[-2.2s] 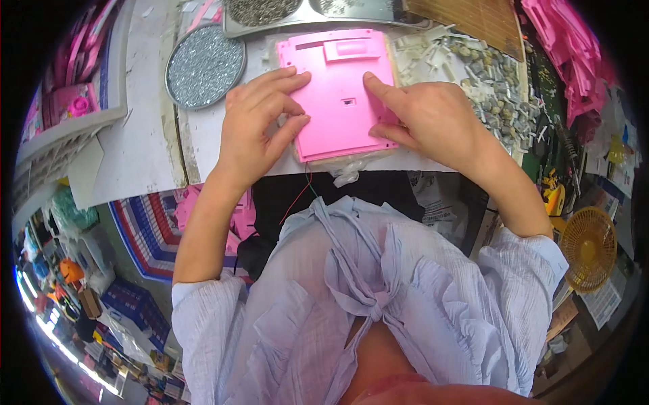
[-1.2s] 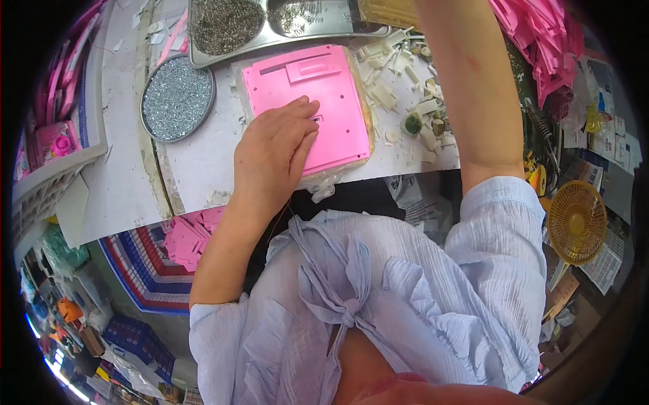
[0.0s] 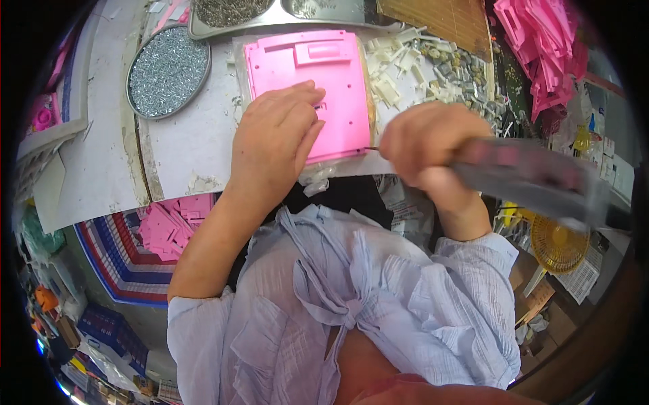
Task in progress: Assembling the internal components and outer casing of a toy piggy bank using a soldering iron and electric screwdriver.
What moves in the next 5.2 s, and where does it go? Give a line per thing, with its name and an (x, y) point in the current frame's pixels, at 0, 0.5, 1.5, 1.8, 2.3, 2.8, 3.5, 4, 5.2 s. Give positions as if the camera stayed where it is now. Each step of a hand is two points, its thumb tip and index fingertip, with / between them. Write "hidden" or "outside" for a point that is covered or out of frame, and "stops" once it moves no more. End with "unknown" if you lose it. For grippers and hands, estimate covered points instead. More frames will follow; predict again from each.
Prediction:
gray electric screwdriver: (512, 174) (523, 124) (534, 62) (511, 87) outside outside outside (441, 58) (419, 174)
left hand: (316, 120)/(308, 119) (318, 128)/(314, 120) (314, 126)/(312, 116) (304, 124)/(301, 117) (200, 68)/(185, 57) (177, 65)/(173, 67) (247, 105)/(239, 101) (245, 128)/(243, 122) (269, 168)/(281, 134)
right hand: (400, 178)/(421, 165) (398, 101)/(417, 98) (493, 28)/(447, 4) (473, 106)/(402, 45) outside (227, 1)/(239, 1) outside (243, 111)/(252, 74) (254, 229)/(273, 198)

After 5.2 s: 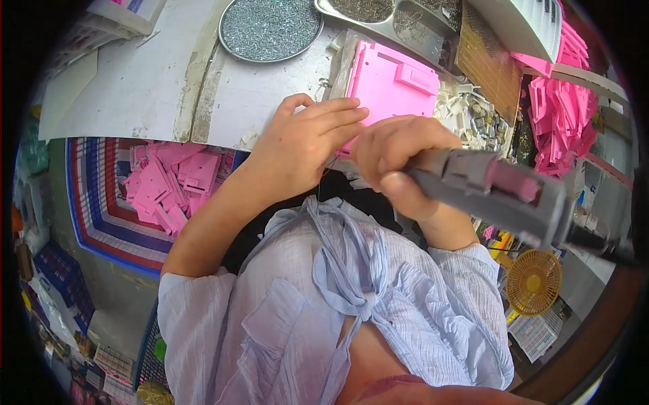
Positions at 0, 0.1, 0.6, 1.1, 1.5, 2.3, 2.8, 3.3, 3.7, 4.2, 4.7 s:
pink piggy bank door panel with back cover: (390, 103) (390, 103) (392, 109) (324, 102) (300, 149) (288, 128) (278, 111) (279, 116) (280, 122) (283, 154) (294, 192)
gray electric screwdriver: (477, 187) (466, 209) (602, 131) hidden hidden (544, 41) stops
left hand: (334, 151)/(359, 126) (335, 152)/(359, 126) (431, 89)/(434, 65) (293, 29)/(370, 31) (211, 110)/(270, 78) (224, 114)/(258, 69) (207, 105)/(245, 60) (217, 115)/(247, 58) (231, 137)/(238, 65) (239, 187)/(228, 100) (256, 223)/(232, 137)
right hand: (376, 185)/(389, 168) (350, 180)/(371, 172) (567, 109)/(574, 74) (396, 135)/(389, 73) (356, 149)/(357, 89) (350, 135)/(339, 83) (344, 138)/(332, 92) (340, 147)/(329, 99) (336, 148)/(335, 101) (321, 176)/(332, 122) (339, 196)/(327, 148)

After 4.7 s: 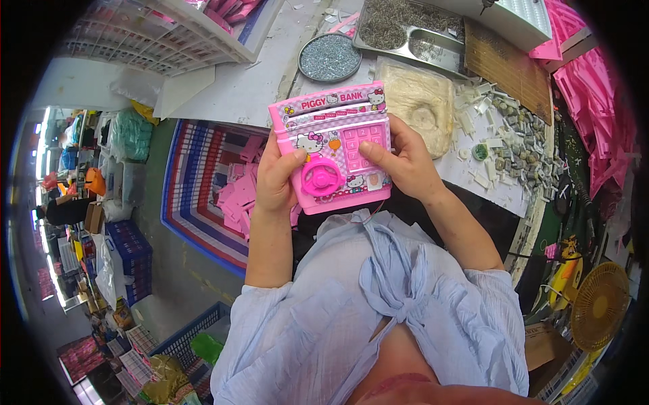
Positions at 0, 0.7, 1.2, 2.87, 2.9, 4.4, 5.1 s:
pink piggy bank door panel with back cover: (333, 147) (317, 124) (296, 104) (283, 70) (281, 68) (273, 58) (258, 208)
left hand: (300, 154)/(297, 109) (294, 131)/(303, 105) (293, 131)/(299, 98) (288, 104)/(300, 85) (287, 101)/(300, 83) (253, 100)/(242, 79) (257, 209)/(255, 197)
right hand: (361, 148)/(356, 121) (374, 118)/(360, 118) (360, 126)/(350, 115) (344, 101)/(340, 96) (341, 100)/(337, 93) (399, 111)/(390, 98) (398, 132)/(389, 119)

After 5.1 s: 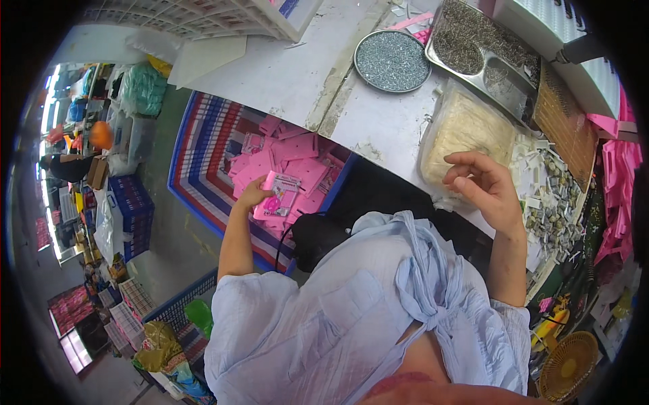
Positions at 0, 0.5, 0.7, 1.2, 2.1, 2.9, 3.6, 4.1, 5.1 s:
pink piggy bank door panel with back cover: (277, 197) (289, 190) (289, 190) (289, 190) (214, 166) (426, 155) (468, 156) (479, 151) (474, 146)
gray electric screwdriver: (585, 48) (585, 48) (585, 48) (585, 48) (585, 48) (585, 48) hidden hidden (597, 180)
left hand: (274, 193)/(273, 178) (297, 164)/(295, 152) (338, 74)/(347, 54) (237, 169)/(238, 170) (238, 169)/(230, 163) (388, 83)/(374, 31) (433, 138)/(432, 110) (436, 146)/(426, 106) (468, 177)/(492, 158)
right hand: (455, 182)/(448, 160) (453, 181)/(447, 160) (451, 180)/(444, 155) (441, 185)/(432, 162) (406, 175)/(399, 148) (440, 197)/(446, 159) (489, 175)/(508, 144) (528, 183)/(541, 161) (560, 143)/(561, 136)

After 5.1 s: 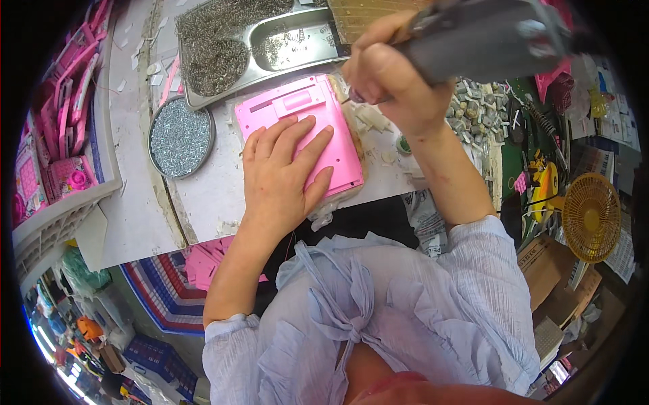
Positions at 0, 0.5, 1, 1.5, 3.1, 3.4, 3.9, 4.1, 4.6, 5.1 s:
pink piggy bank door panel with back cover: (301, 140) (301, 140) (301, 142) (184, 251) hidden hidden hidden hidden hidden hidden
gray electric screwdriver: (472, 46) (484, 119) (521, 123) (548, 76) outside hidden hidden hidden hidden hidden
open pink piggy bank panel with circuit board and wires: hidden hidden hidden hidden hidden (203, 78) (299, 147) stops
left hand: (323, 171)/(329, 132) (322, 167)/(328, 131) (318, 161)/(310, 125) (155, 261)/(137, 260) unknown
right hand: (371, 54)/(365, 44) (396, 125)/(382, 101) (469, 114)/(424, 56) (498, 61)/(472, 28) (457, 11)/outside (290, 119)/(260, 92) (326, 128)/(345, 131) (322, 122)/(350, 114) (344, 95)/(325, 80) (384, 167)/(372, 152)

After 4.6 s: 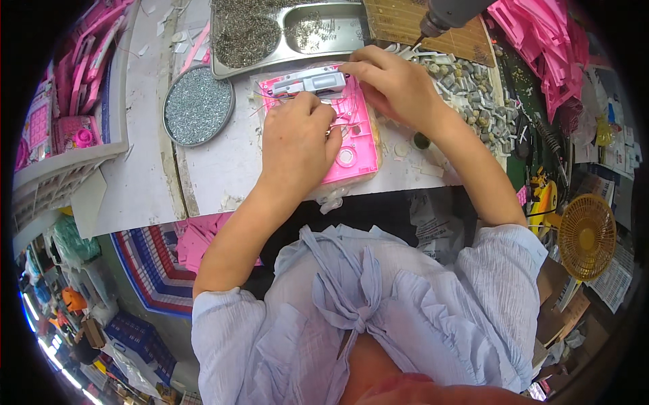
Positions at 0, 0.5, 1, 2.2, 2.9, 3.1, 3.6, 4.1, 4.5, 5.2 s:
left hand: (334, 129)/(330, 121) (326, 130)/(324, 125) (342, 167)/(345, 159) (342, 190)/(348, 175) (346, 188)/(357, 166) (346, 214)/(358, 199) (310, 228)/(301, 232) (301, 199)/(296, 188) (304, 202)/(297, 189) (336, 144)/(326, 115)
right hand: (366, 87)/(351, 69) (399, 159)/(388, 143) (374, 165)/(371, 153) (382, 172)/(374, 160) (390, 223)/(388, 213) (368, 184)/(359, 152) (309, 197)/(299, 182) (346, 156)/(342, 139) (353, 106)/(352, 96) (346, 115)/(345, 107)

